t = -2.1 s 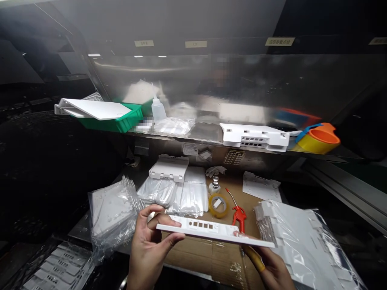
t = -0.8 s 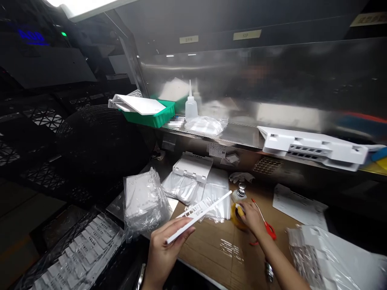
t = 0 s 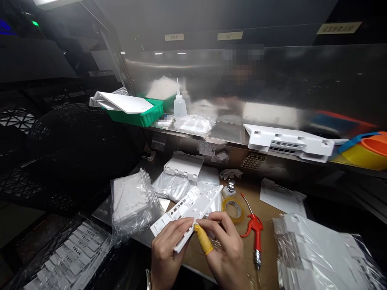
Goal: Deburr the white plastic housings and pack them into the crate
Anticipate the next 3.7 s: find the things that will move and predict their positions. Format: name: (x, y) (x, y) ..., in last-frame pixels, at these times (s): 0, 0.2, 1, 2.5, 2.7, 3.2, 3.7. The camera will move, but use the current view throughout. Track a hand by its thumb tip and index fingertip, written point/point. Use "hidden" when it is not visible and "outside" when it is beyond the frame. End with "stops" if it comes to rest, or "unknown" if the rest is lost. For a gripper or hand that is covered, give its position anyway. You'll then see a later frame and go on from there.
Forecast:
white plastic housing: (190, 213) (192, 212) (194, 221) (187, 214) (176, 220) (173, 228) hidden
small white wiping pad: (195, 223) (178, 246) (244, 211) (227, 229) (236, 230) (243, 215) (225, 209)
left hand: (188, 232)/(196, 221) (187, 232)/(195, 222) (184, 234)/(187, 230) (163, 205)/(176, 193) (144, 212)/(158, 189) (139, 229)/(145, 204) unknown
right hand: (203, 236)/(195, 229) (192, 247)/(185, 242) (244, 212)/(235, 200) (235, 236)/(227, 227) (251, 232)/(242, 224) (247, 218)/(239, 213) (237, 205)/(227, 201)

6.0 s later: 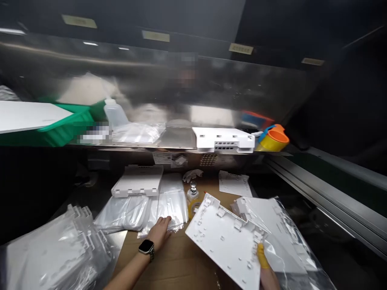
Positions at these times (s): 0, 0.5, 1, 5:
white plastic housing: (227, 240) (244, 248) (197, 236) hidden
left hand: (175, 225)/(173, 221) (172, 215)/(170, 213) (171, 210)/(170, 208) unknown
right hand: (256, 242)/(243, 241) (286, 267)/(271, 257) (209, 249)/(206, 240) unknown

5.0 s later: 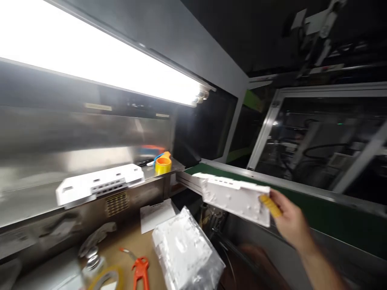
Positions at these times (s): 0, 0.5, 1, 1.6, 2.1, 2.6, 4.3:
white plastic housing: (235, 198) outside hidden outside outside hidden hidden
right hand: (264, 201)/(262, 191) outside outside outside outside outside outside

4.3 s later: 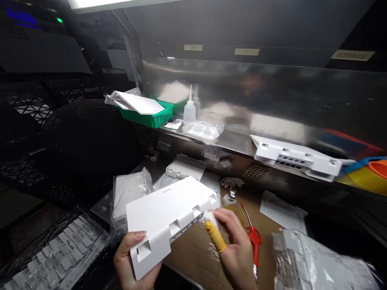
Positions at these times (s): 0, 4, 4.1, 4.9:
white plastic housing: (169, 219) hidden hidden (183, 230)
small white wiping pad: (208, 217) (149, 279) (160, 268) (174, 281)
right hand: (214, 224)/(211, 214) (161, 277)/(159, 271) (164, 275)/(162, 267) outside/(182, 279)

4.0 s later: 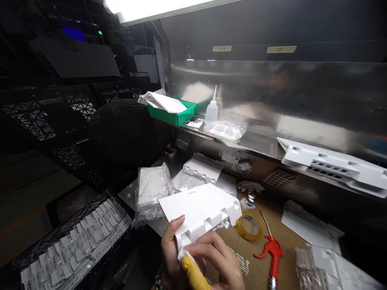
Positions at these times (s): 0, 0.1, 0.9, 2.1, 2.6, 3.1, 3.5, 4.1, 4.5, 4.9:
white plastic housing: hidden hidden (206, 223) (209, 228) (218, 232) (223, 237) (234, 236) (241, 244) (227, 224) (225, 214)
small white wiping pad: (183, 255) (192, 248) (208, 260) (268, 228) (271, 231) (276, 236) (300, 250) (302, 257) (283, 245) (204, 252)
right hand: (192, 257)/(189, 252) (194, 255)/(192, 249) (230, 280)/(210, 263) (265, 232)/(257, 218) (269, 234)/(260, 222) (278, 240)/(270, 230) (308, 244)/(284, 244) (306, 248)/(285, 257) (286, 255)/(278, 245) (215, 259)/(209, 249)

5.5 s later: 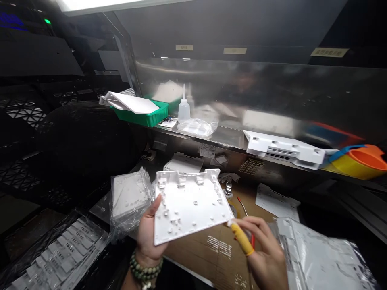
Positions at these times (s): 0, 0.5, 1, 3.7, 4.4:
white plastic housing: (190, 205) (181, 214) (182, 229) (197, 249) (272, 279)
small white wiping pad: (232, 223) (233, 225) (235, 197) (229, 214) hidden
left hand: (162, 196)/(181, 186) (147, 199)/(166, 187) (146, 218)/(166, 205) (178, 234)/(183, 237) (203, 207)/(202, 203)
right hand: (236, 233)/(231, 225) (239, 231)/(232, 224) (243, 204)/(236, 197) (229, 253)/(222, 249) outside

